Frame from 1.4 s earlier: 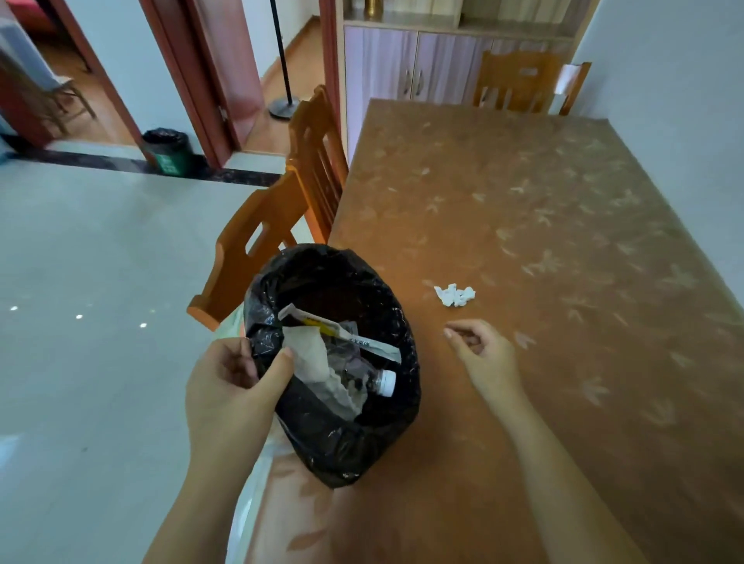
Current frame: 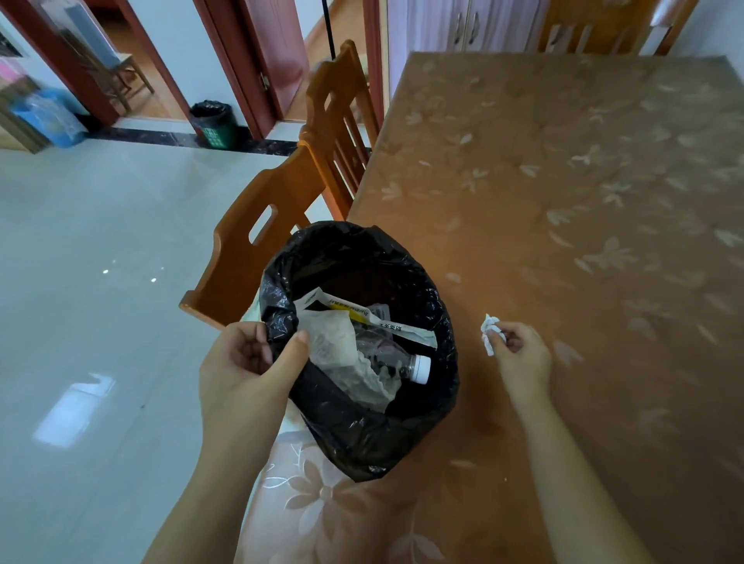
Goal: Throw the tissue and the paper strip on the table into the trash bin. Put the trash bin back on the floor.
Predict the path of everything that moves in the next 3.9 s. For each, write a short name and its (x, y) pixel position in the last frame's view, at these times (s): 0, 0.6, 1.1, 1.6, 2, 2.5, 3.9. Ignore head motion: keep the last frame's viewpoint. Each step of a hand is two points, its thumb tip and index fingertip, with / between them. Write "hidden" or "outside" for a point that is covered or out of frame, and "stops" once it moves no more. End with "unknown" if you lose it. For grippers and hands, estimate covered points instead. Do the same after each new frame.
trash bin with black liner: (360, 347) (312, 477) outside outside outside outside (145, 271)
crumpled white tissue: (492, 333) (405, 425) outside outside outside outside (161, 260)
left hand: (302, 335)/(280, 353) (241, 437)/(206, 474) (120, 562)/outside outside outside outside (119, 262)/(120, 265)
right hand: (489, 332)/(489, 329) (408, 421)/(412, 430) outside/(323, 562) outside outside outside (154, 284)/(165, 287)

